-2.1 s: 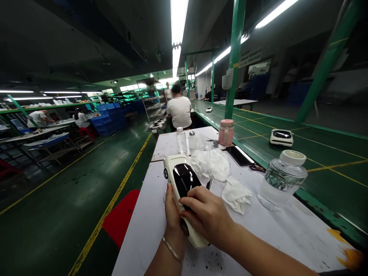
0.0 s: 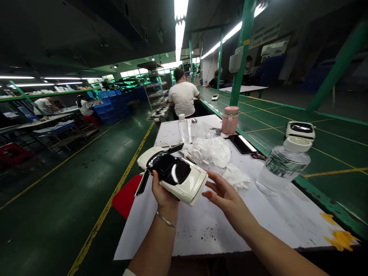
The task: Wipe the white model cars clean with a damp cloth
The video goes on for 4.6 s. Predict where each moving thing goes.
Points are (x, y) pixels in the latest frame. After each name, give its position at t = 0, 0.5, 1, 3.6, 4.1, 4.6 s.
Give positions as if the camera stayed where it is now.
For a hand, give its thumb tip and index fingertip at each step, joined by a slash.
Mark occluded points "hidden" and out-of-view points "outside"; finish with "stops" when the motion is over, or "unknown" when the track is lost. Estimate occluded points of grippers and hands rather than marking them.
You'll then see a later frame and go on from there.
white model car with black roof: (173, 173) (179, 178) (181, 178) outside (90, 275) (104, 275)
small white wiping cloth: (169, 180) (169, 180) (169, 180) (169, 180) (170, 184) (109, 249)
left hand: (155, 168)/(173, 157) (158, 168)/(178, 156) (163, 166)/(183, 159) outside/(115, 258) outside/(70, 246) (100, 252)/(99, 241)
right hand: (204, 188)/(201, 170) (201, 199)/(203, 178) (201, 188)/(206, 182) outside/(182, 268) (172, 179)/(175, 182) (108, 236)/(120, 236)

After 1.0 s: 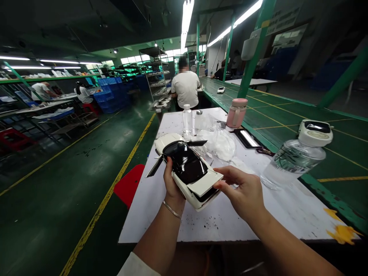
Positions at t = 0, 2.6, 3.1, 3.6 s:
white model car with black roof: (187, 169) outside (97, 256) (112, 257)
small white wiping cloth: (173, 170) (173, 170) (174, 175) (117, 233)
left hand: (169, 155)/(190, 150) (55, 267)/(121, 241) (69, 256)/(77, 229) (106, 235)/(105, 225)
right hand: (210, 179)/(213, 173) (199, 269)/(187, 254) (176, 170)/(179, 173) (116, 221)/(127, 222)

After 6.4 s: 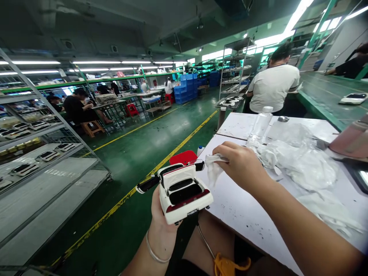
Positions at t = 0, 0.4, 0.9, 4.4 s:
white model car with black roof: (181, 190) (187, 190) (193, 188) hidden
small white wiping cloth: (214, 166) (204, 172) (212, 173) (246, 166)
left hand: (167, 179)/(175, 168) (174, 180)/(182, 168) (176, 179)/(184, 174) (280, 180)/(277, 168)
right hand: (222, 157)/(215, 157) (209, 167)/(203, 167) (218, 168)/(211, 167) unknown

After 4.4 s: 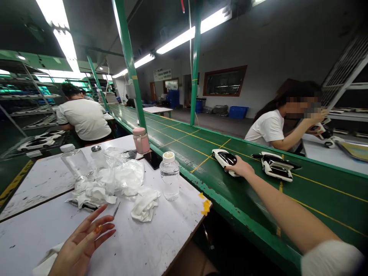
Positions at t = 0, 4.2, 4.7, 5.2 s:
white model car with black roof: (226, 161) hidden hidden outside

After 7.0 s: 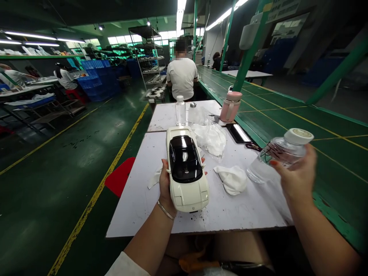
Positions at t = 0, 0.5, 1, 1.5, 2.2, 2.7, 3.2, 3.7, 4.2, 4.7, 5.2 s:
white model car with black roof: (186, 167) (182, 166) (180, 164) (175, 162) (174, 161) (177, 162) (174, 162) (176, 162) (189, 169) stops
larger white wiping cloth: (232, 179) (232, 179) (232, 179) (232, 179) (218, 166) (212, 172) (199, 170) (202, 168) (182, 162) (190, 165) (192, 163)
large clear plastic bottle with white cap: (279, 156) (273, 187) (283, 199) (285, 158) stops
left hand: (165, 158)/(192, 153) (163, 159)/(187, 152) (160, 158)/(184, 149) (155, 157)/(176, 146) (154, 156)/(177, 146) (156, 157)/(183, 148) (156, 157)/(175, 147) (158, 157)/(180, 148) (171, 160)/(185, 161) (171, 158)/(192, 160) (173, 158)/(191, 159)
right hand: (268, 158)/(296, 142) (288, 200)/(277, 173) (304, 210)/(285, 184) (265, 163)/(283, 148) (216, 175)/(216, 174) (221, 176)/(210, 171) (207, 179)/(196, 171) (210, 179)/(198, 173) (187, 175)/(178, 180) (197, 181)/(187, 180) (196, 178)/(188, 175)

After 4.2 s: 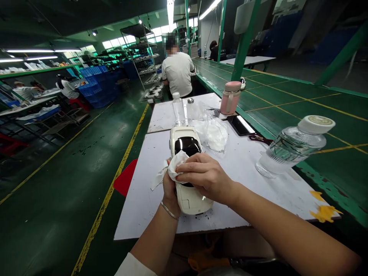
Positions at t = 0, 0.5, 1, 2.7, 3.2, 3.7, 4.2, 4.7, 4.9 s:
white model car with black roof: (190, 169) (190, 169) (190, 169) hidden hidden hidden (196, 179) (192, 171) (192, 172)
larger white wiping cloth: (178, 164) (188, 167) (190, 164) (206, 150) (207, 142) (207, 145) (201, 162) (207, 154) (209, 164)
right hand: (186, 176)/(177, 181) (196, 181)/(187, 181) (196, 178)/(187, 175) (219, 158)/(204, 154) (218, 154)/(203, 150) (220, 156)/(205, 150) (216, 171)/(194, 171) (210, 157)/(192, 155) (213, 167)/(190, 161)

